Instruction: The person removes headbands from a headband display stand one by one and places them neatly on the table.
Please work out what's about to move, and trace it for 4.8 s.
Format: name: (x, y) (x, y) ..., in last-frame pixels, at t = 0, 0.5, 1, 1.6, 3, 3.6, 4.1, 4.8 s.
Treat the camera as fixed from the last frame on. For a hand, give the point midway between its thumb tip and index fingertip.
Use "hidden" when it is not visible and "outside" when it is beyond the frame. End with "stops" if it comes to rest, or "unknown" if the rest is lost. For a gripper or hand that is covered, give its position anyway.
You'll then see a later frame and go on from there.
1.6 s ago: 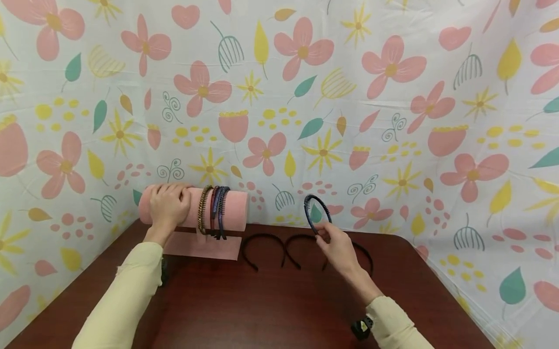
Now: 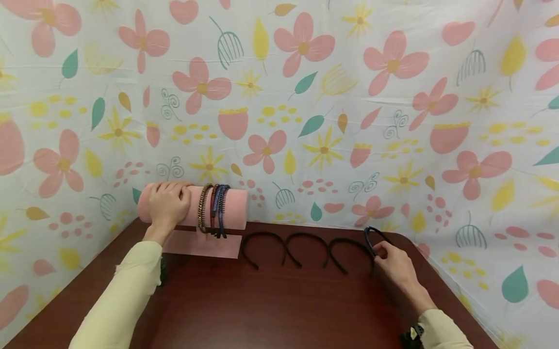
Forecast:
glossy dark navy headband: (378, 242) (381, 248) (388, 256) (393, 259) stops
right hand: (383, 253) (385, 260) (391, 263) (369, 248) (311, 228) (289, 230) (272, 229) (246, 234)

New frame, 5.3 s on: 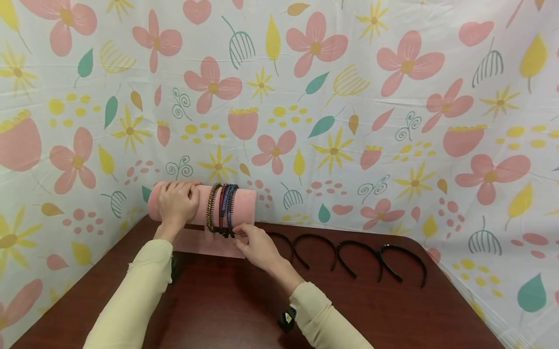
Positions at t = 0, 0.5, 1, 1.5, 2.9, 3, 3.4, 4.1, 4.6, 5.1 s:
dark blue toothed headband: (231, 208) (231, 208) (229, 209) (235, 208) (276, 217) (277, 221) (279, 228) (288, 248) (288, 263) (287, 278)
right hand: (243, 236) (240, 236) (239, 237) (249, 236) (282, 246) (282, 248) (290, 255) (301, 272) (300, 288) (295, 302)

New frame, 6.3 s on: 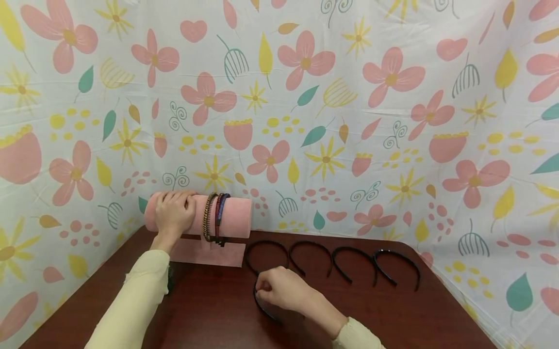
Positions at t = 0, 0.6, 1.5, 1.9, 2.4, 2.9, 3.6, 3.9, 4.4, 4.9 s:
bright blue headband: (220, 213) (220, 213) (220, 213) (220, 213) (221, 212) (224, 213) (242, 213) (255, 214) (264, 217) (278, 230)
right hand: (265, 294) (252, 259) (235, 233) (231, 225) (227, 221) (230, 224) (250, 229) (259, 232) (272, 236) (288, 249)

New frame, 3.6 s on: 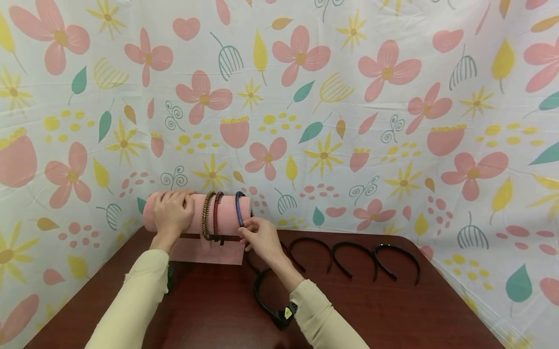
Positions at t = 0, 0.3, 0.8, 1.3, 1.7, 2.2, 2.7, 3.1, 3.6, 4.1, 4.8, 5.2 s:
bright blue headband: (240, 211) (253, 212) (262, 215) (276, 227) (269, 250) (267, 264) (286, 253) (304, 256) (319, 267) (326, 279) (332, 286) (328, 291)
right hand: (248, 227) (258, 230) (271, 234) (287, 246) (287, 266) (288, 279) (305, 275) (319, 280) (336, 289) (343, 305) (350, 313) (343, 317)

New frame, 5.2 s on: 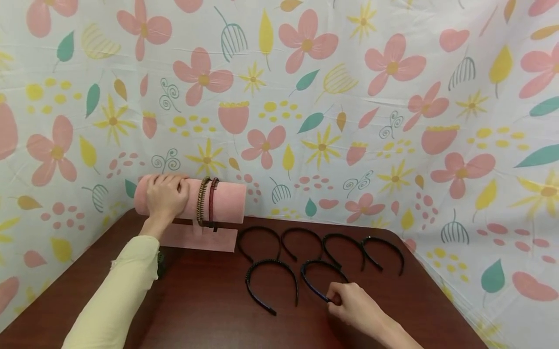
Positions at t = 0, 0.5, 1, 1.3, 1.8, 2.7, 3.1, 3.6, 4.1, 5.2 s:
right hand: (336, 305) (322, 298) (317, 293) (316, 286) (306, 264) (270, 236) (259, 232) (247, 225) (235, 221) (223, 214)

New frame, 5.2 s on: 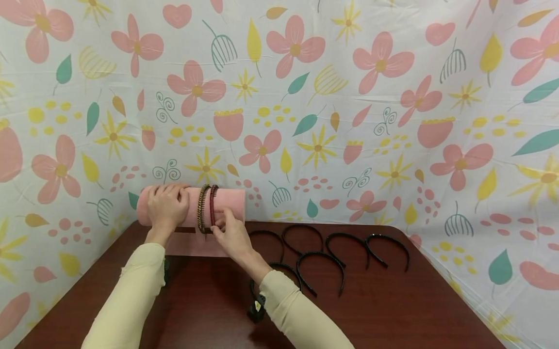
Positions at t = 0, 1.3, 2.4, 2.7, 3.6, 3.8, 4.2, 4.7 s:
dark red headband: (212, 207) (249, 207) (283, 218) (293, 224) (323, 243) (331, 249) (345, 257) (363, 271)
right hand: (222, 219) (253, 222) (289, 236) (299, 242) (333, 262) (341, 268) (355, 278) (369, 291)

